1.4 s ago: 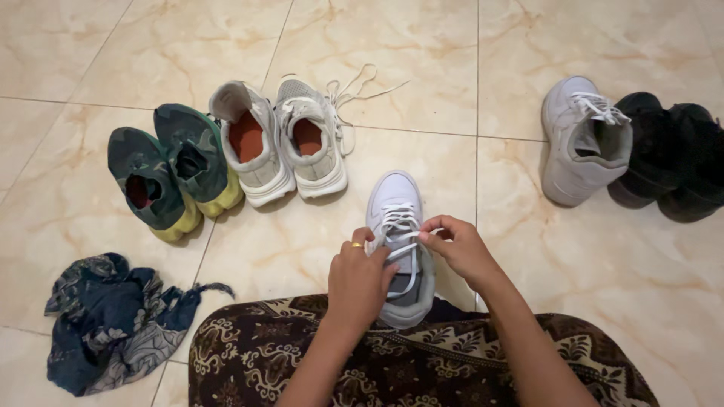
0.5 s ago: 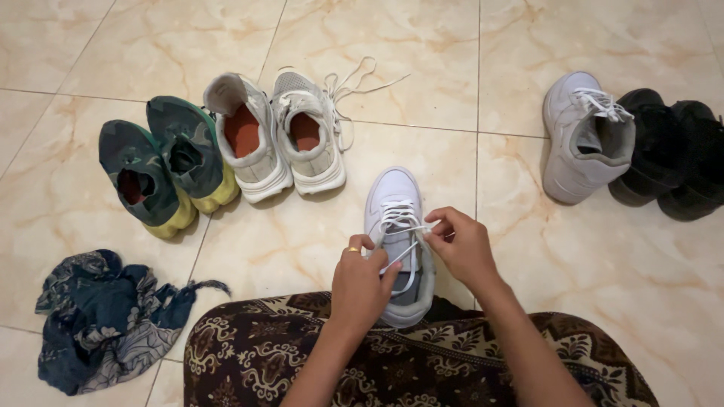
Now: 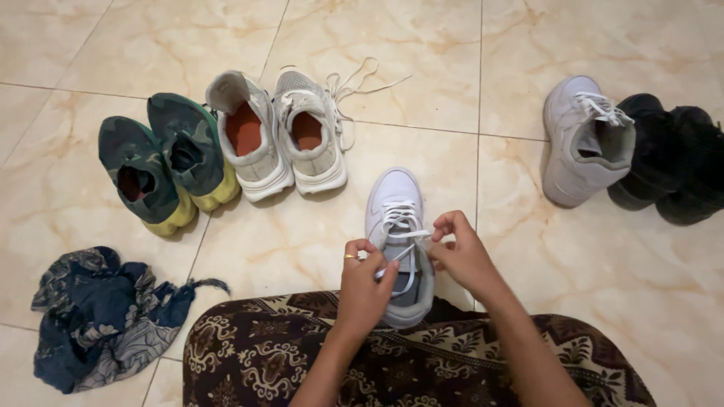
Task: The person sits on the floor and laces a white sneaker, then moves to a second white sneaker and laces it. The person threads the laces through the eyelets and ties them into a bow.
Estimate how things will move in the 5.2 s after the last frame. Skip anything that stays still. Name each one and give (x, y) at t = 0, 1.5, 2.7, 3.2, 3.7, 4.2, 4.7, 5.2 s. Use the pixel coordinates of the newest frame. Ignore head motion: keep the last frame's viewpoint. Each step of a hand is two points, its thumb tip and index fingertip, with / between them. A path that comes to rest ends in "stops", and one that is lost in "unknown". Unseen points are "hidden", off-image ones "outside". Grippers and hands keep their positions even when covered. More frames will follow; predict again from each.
white shoelace: (404, 235) (400, 231) (401, 232) (391, 218) (393, 217) (389, 214) stops
left hand: (396, 264)/(384, 272) (393, 245)/(383, 225) (378, 234)/(384, 216) (375, 217)/(382, 213) (367, 224)/(371, 238) (354, 216)/(358, 226) (328, 206)/(336, 216) (328, 205)/(338, 213)
right hand: (429, 247)/(435, 227) (415, 241)/(418, 222) (410, 252)/(423, 250) (385, 199)/(397, 215) (393, 192)/(403, 211) (398, 203)/(399, 213) (400, 212)/(396, 214) (389, 213)/(388, 222)

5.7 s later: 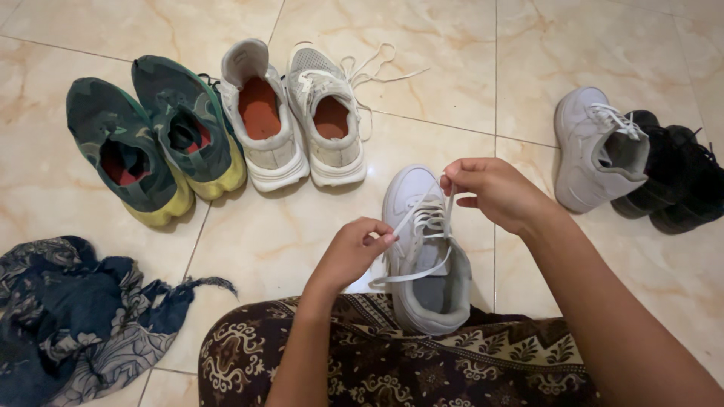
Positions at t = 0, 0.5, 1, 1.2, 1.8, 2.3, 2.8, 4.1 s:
white shoelace: (425, 217) (421, 217) (423, 222) (423, 222) (422, 221) (420, 221) (420, 220) (434, 243)
left hand: (393, 239)/(392, 236) (405, 225)/(402, 228) (403, 230)/(402, 227) (399, 235)/(406, 227) (399, 224)/(396, 225) (401, 234)/(391, 230) (417, 236)/(401, 226) (411, 260)/(405, 240)
right hand: (449, 172)/(447, 185) (451, 192)/(453, 181) (442, 235)/(444, 224) (442, 238)/(444, 228) (440, 243)/(441, 233) (429, 249)/(431, 238) (425, 250)/(425, 237) (570, 239)/(563, 237)

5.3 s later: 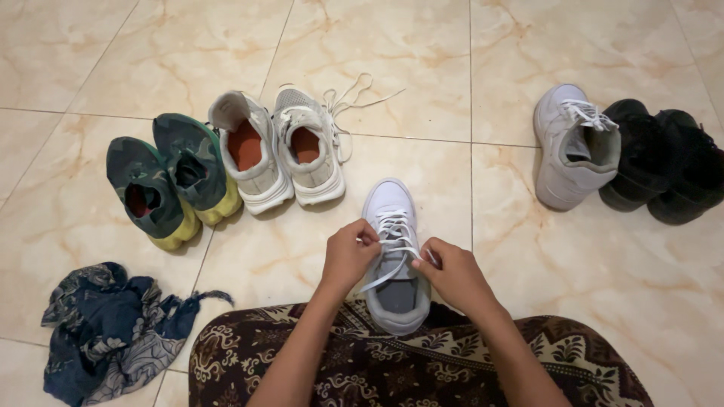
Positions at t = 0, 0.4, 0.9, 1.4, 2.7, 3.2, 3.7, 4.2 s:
white shoelace: (396, 240) (396, 238) (399, 239) (395, 245) (405, 245) (409, 242) (422, 243) (406, 238)
left hand: (377, 246)/(374, 241) (377, 242)/(375, 235) (383, 242)/(386, 227) (377, 250)/(375, 238) (377, 289)/(369, 288) (381, 250)/(381, 260) (427, 241)/(422, 240) (415, 272)/(409, 261)
right hand: (414, 263)/(430, 265) (413, 261)/(427, 263) (414, 261)/(430, 263) (412, 269)/(430, 269) (534, 214)/(531, 211) (532, 208)/(516, 205) (507, 216)/(507, 204) (430, 247)/(431, 238)

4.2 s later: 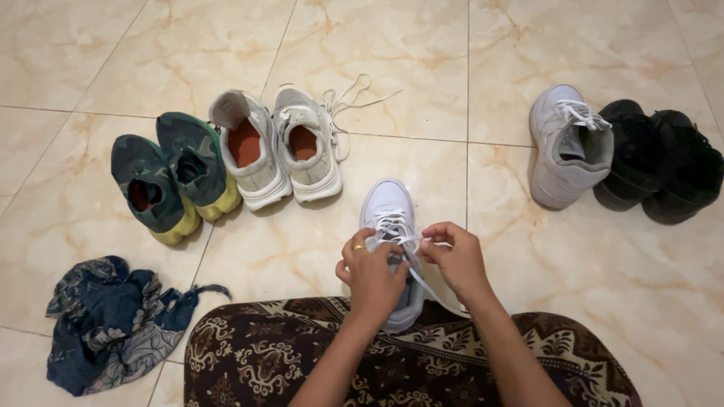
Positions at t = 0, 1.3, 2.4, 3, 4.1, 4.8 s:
white shoelace: (399, 235) (388, 244) (394, 249) (397, 250) (374, 236) (379, 233)
left hand: (407, 268)/(402, 257) (376, 281)/(377, 279) (405, 270)/(408, 270) (410, 271)/(414, 269) (354, 241)/(360, 234) (345, 250)/(350, 247)
right hand: (423, 244)/(424, 235) (411, 273)/(431, 231) (421, 273)/(419, 269) (417, 289)/(418, 286) (387, 243)/(381, 230) (414, 218)/(410, 205)

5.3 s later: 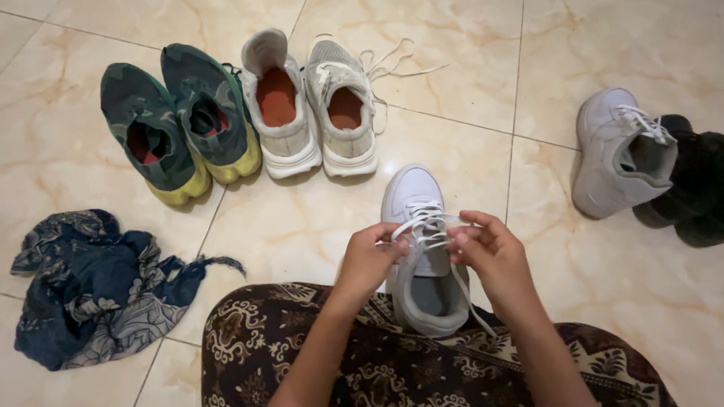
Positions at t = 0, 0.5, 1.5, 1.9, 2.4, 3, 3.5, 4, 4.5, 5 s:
white shoelace: (428, 228) (427, 224) (431, 231) (435, 230) (438, 252) (446, 257) (442, 256) (440, 256) (456, 270) (445, 252)
left hand: (406, 241)/(409, 233) (416, 249)/(407, 238) (429, 272)/(413, 236) (426, 268)/(412, 247) (418, 267)/(402, 238) (416, 265)/(416, 246) (428, 276)/(436, 265) (431, 281)/(430, 275) (448, 255)/(458, 253) (460, 246)/(457, 239)
right hand: (460, 234)/(459, 215) (431, 262)/(434, 232) (429, 267)/(433, 250) (433, 265)/(434, 263) (470, 292)/(472, 296) (538, 319)/(531, 328) (495, 283)/(489, 290) (470, 292)/(472, 289) (506, 260)/(492, 267) (458, 241)/(448, 230)

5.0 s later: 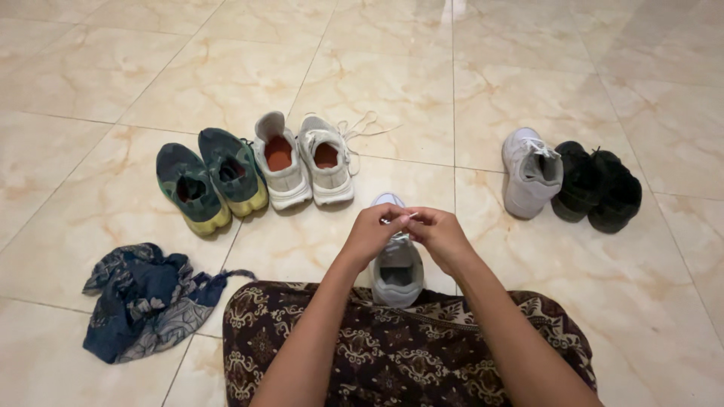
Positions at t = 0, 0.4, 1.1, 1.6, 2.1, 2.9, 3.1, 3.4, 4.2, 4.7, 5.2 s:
left hand: (407, 220)/(407, 218) (408, 214)/(404, 212) (403, 210)/(405, 206) (401, 200)/(389, 209) (368, 206)/(362, 215) (370, 238)/(346, 239) (381, 238)/(362, 263) (383, 235)/(359, 232) (400, 221)/(397, 215) (404, 235)/(401, 226) (400, 242)/(398, 239)
right hand: (407, 219)/(400, 214) (412, 219)/(408, 212) (415, 198)/(414, 205) (398, 213)/(407, 212) (434, 228)/(440, 228) (417, 259)/(418, 241) (411, 259)/(417, 250) (409, 239)/(411, 231) (399, 230)/(396, 238) (406, 226)/(407, 229) (408, 242)/(412, 217)

